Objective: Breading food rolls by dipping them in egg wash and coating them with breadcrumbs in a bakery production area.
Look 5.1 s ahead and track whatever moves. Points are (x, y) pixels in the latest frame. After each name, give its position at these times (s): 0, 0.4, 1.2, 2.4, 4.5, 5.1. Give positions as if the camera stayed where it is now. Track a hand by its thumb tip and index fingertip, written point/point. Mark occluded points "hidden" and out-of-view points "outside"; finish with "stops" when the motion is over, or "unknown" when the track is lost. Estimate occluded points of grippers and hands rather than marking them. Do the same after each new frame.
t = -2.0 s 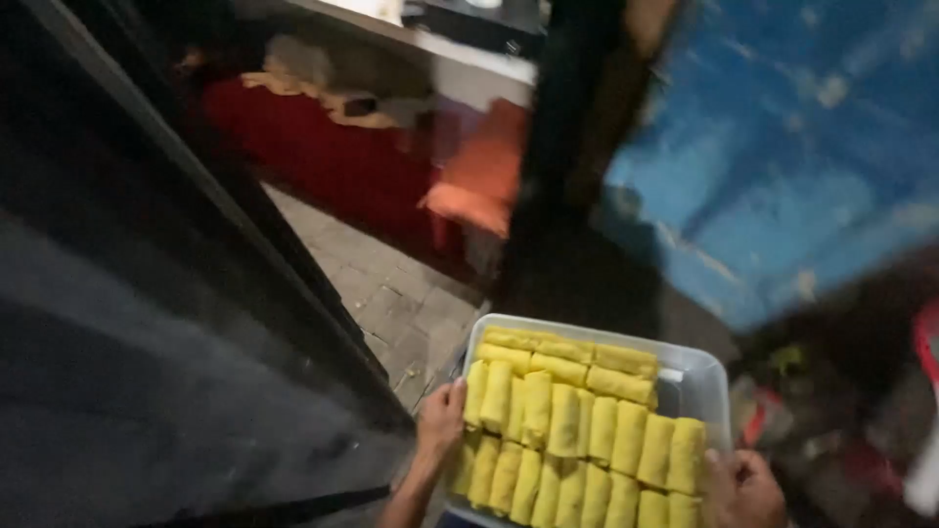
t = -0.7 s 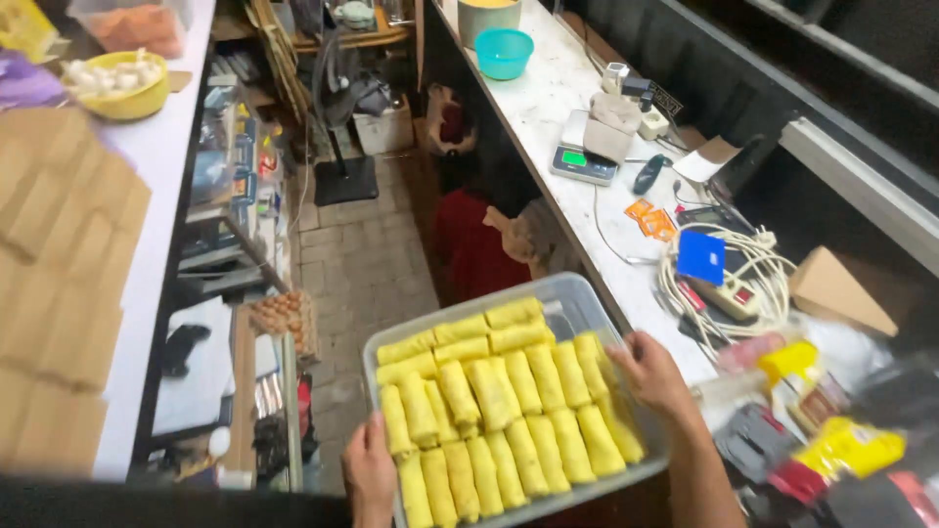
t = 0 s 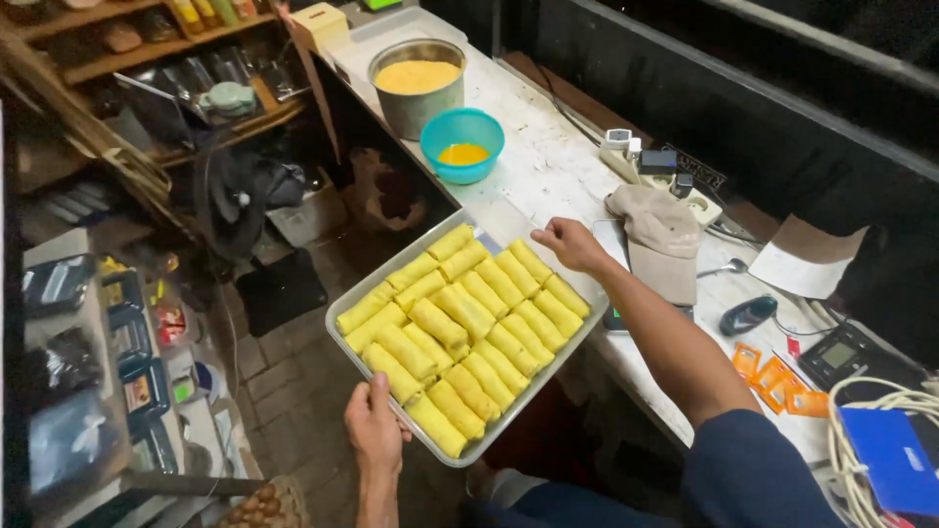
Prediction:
clear plastic tray of yellow rolls: (467, 330) (471, 265) (487, 236) (557, 193) (556, 177) (556, 177)
beige baseball cap: (657, 238) (657, 238) (706, 244) (724, 289) stops
clear plastic tray with ribbed bottom: (393, 41) (393, 41) (393, 41) (393, 41) (382, 10) (389, 31)
yellow food roll: (437, 323) (437, 323) (437, 323) (437, 323) (579, 270) (552, 252)
left hand: (379, 375)/(388, 407) (401, 293)/(412, 317) (430, 287)/(432, 307) (493, 227)/(498, 239) (358, 51)/(358, 37) (365, 71)/(361, 68)
right hand: (532, 231)/(552, 242) (526, 183)/(545, 192) (615, 202)/(625, 217) (557, 162)/(565, 150) (531, 222)/(555, 213) (510, 177)/(531, 175)

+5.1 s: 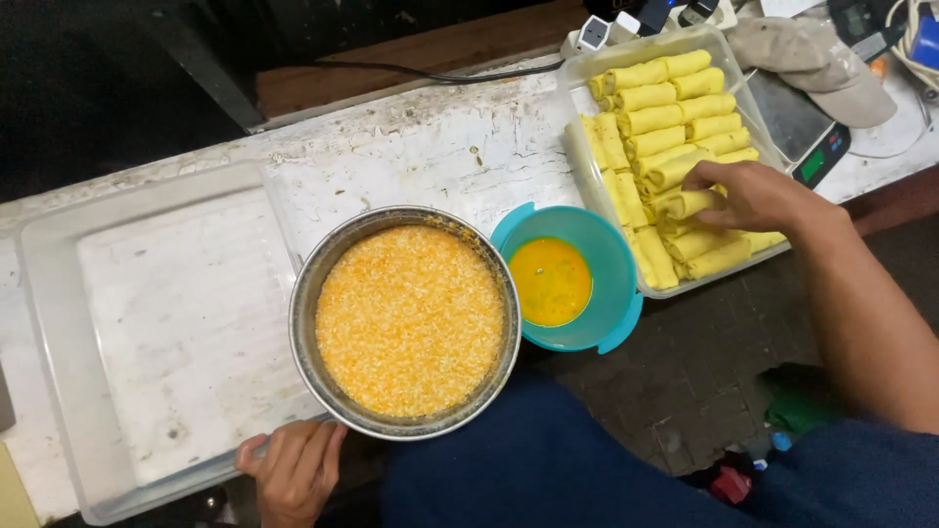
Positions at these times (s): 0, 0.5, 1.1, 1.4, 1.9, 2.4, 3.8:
yellow food roll: (693, 204) (551, 259) (541, 257) (543, 274) (538, 281) (535, 260) (546, 277)
left hand: (340, 418)/(334, 428) (366, 423)/(341, 409) (420, 352)/(408, 342) (419, 350)/(404, 342) (416, 342)/(405, 337) (420, 355)/(408, 347) (388, 313)/(373, 300)
right hand: (700, 220)/(691, 190) (554, 280)/(557, 250) (559, 270)/(548, 252) (549, 291)/(552, 264) (553, 292)/(544, 267) (548, 270)/(543, 257) (561, 285)/(526, 268)

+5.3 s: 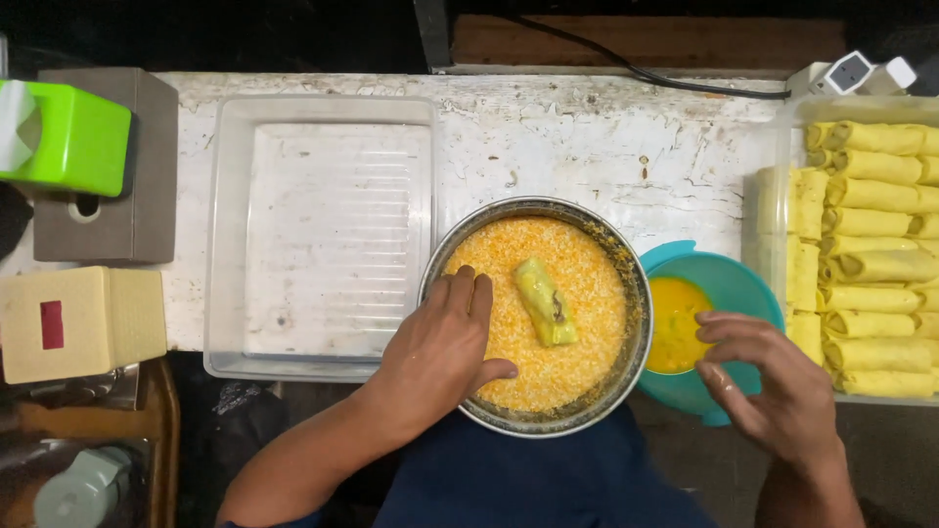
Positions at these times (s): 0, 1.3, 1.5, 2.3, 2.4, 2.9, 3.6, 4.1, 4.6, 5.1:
yellow food roll: (544, 302) (544, 302) (544, 302) (553, 315) (554, 318) (542, 322) (541, 320) (540, 314) (535, 289) (517, 295)
left hand: (509, 377)/(483, 281) (522, 393)/(490, 304) (516, 370)/(507, 316) (537, 362)/(577, 299) (554, 364)/(577, 286) (558, 387)/(561, 287) (562, 377)/(567, 282) (571, 360)/(561, 284) (543, 323)/(538, 260) (532, 317)/(522, 279)
right hand: (698, 368)/(701, 358) (694, 374)/(697, 351) (693, 374)/(696, 352) (698, 383)/(699, 360) (695, 383)/(696, 359) (690, 381)/(689, 356) (688, 383)/(687, 359) (686, 378)/(685, 356) (680, 381)/(679, 357) (679, 382)/(674, 358)

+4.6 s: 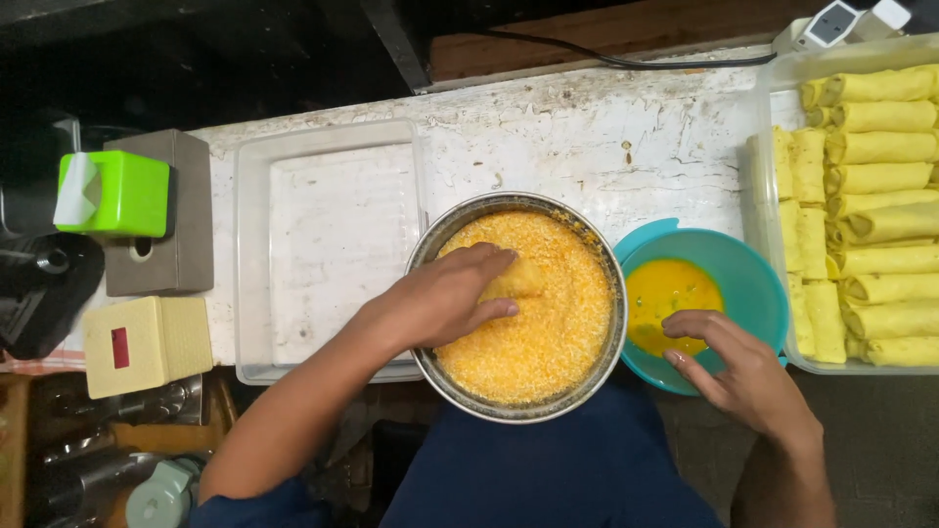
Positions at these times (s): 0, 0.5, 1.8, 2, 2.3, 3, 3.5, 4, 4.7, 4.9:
yellow food roll: (506, 279) (500, 288) (494, 301) (408, 232) (365, 185) (389, 161) (385, 151) (397, 151) stops
left hand: (515, 310)/(512, 251) (517, 308)/(504, 273) (495, 317)/(502, 292) (416, 248)/(428, 228) (375, 189)/(380, 175) (395, 189)/(355, 153) (406, 173)/(358, 139) (391, 180)/(347, 147) (653, 276)/(626, 251) (633, 294)/(616, 273)
right hand: (671, 359)/(667, 335) (671, 361)/(665, 337) (661, 365)/(655, 343) (668, 364)/(662, 343) (675, 363)/(671, 340) (670, 352)/(668, 330) (671, 346)/(671, 323) (795, 311)/(807, 294) (898, 250)/(896, 210) (913, 243)/(926, 205)

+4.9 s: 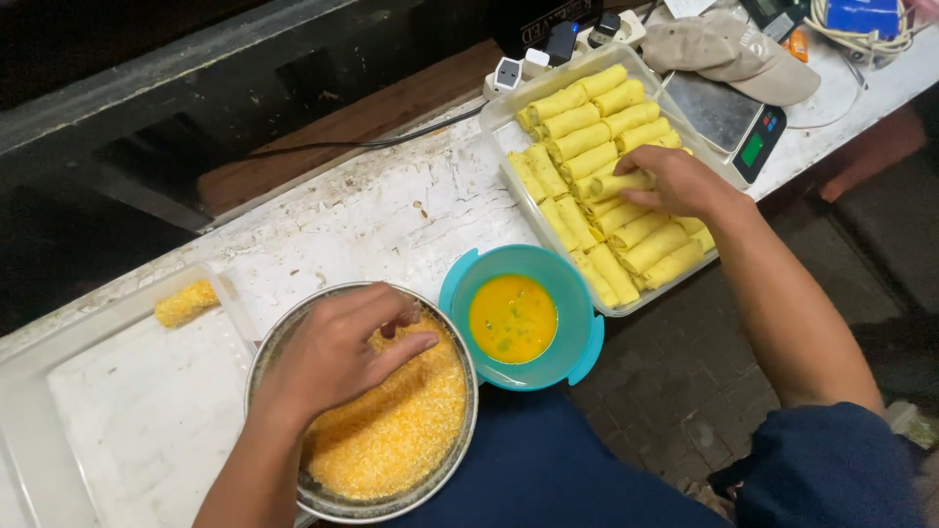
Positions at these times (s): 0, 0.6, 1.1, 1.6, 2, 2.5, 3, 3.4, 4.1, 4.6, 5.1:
yellow food roll: (616, 183) (628, 167) (557, 285) (511, 326) (501, 310) (511, 318) (522, 325) (519, 320) (512, 311) (513, 310) (551, 313)
left hand: (434, 340)/(414, 330) (395, 377)/(377, 367) (409, 350)/(399, 341) (403, 346)/(395, 343) (403, 348)/(394, 345) (399, 347)/(392, 345) (397, 347)/(388, 345) (398, 347)/(390, 346) (390, 340)/(385, 340) (391, 341)/(384, 340) (353, 357)/(341, 366)
right hand: (626, 200)/(620, 173) (628, 180)/(641, 172) (555, 302)/(545, 268) (525, 332)/(511, 308) (521, 321)/(506, 302) (512, 314)/(503, 283) (520, 319)/(510, 305) (526, 340)/(530, 327) (501, 341)/(498, 331) (523, 309)/(520, 294) (571, 294)/(559, 292)

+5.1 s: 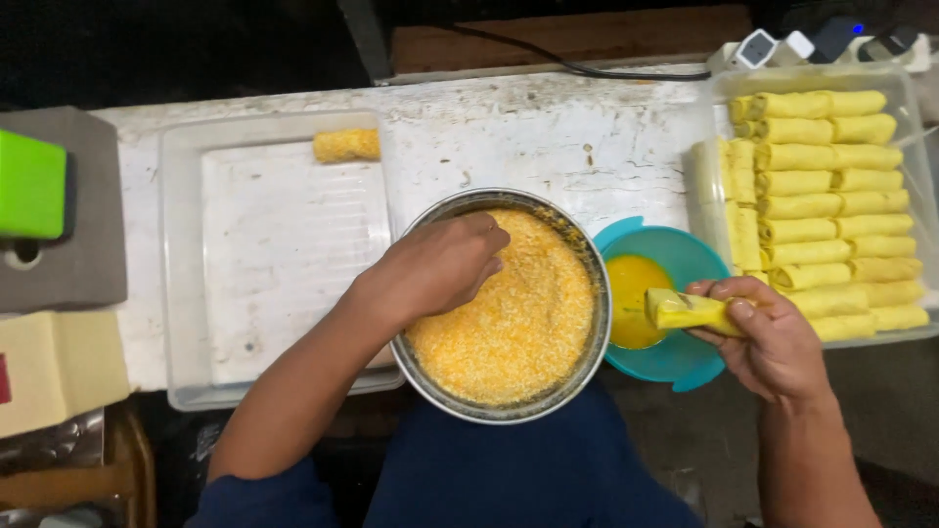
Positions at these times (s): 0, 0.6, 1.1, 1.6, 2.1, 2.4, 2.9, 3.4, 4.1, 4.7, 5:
yellow food roll: (693, 312) (495, 320) (495, 320) hidden hidden hidden hidden (491, 282) (493, 272) (501, 283) (459, 248)
left hand: (500, 263)/(482, 266) (528, 252)/(514, 258) (544, 253)/(549, 248) (509, 361)/(549, 310) (536, 345)/(529, 288) (542, 324)/(512, 298) (534, 290)/(505, 302) (507, 296)/(513, 262) (514, 302)/(494, 257) (502, 303)/(492, 283) (466, 265)/(468, 244)
right hand: (729, 304)/(714, 296) (641, 354)/(623, 349) (685, 329)/(675, 324) (679, 324)/(671, 321) (687, 324)/(675, 322) (684, 324)/(671, 320) (677, 324)/(665, 319) stops

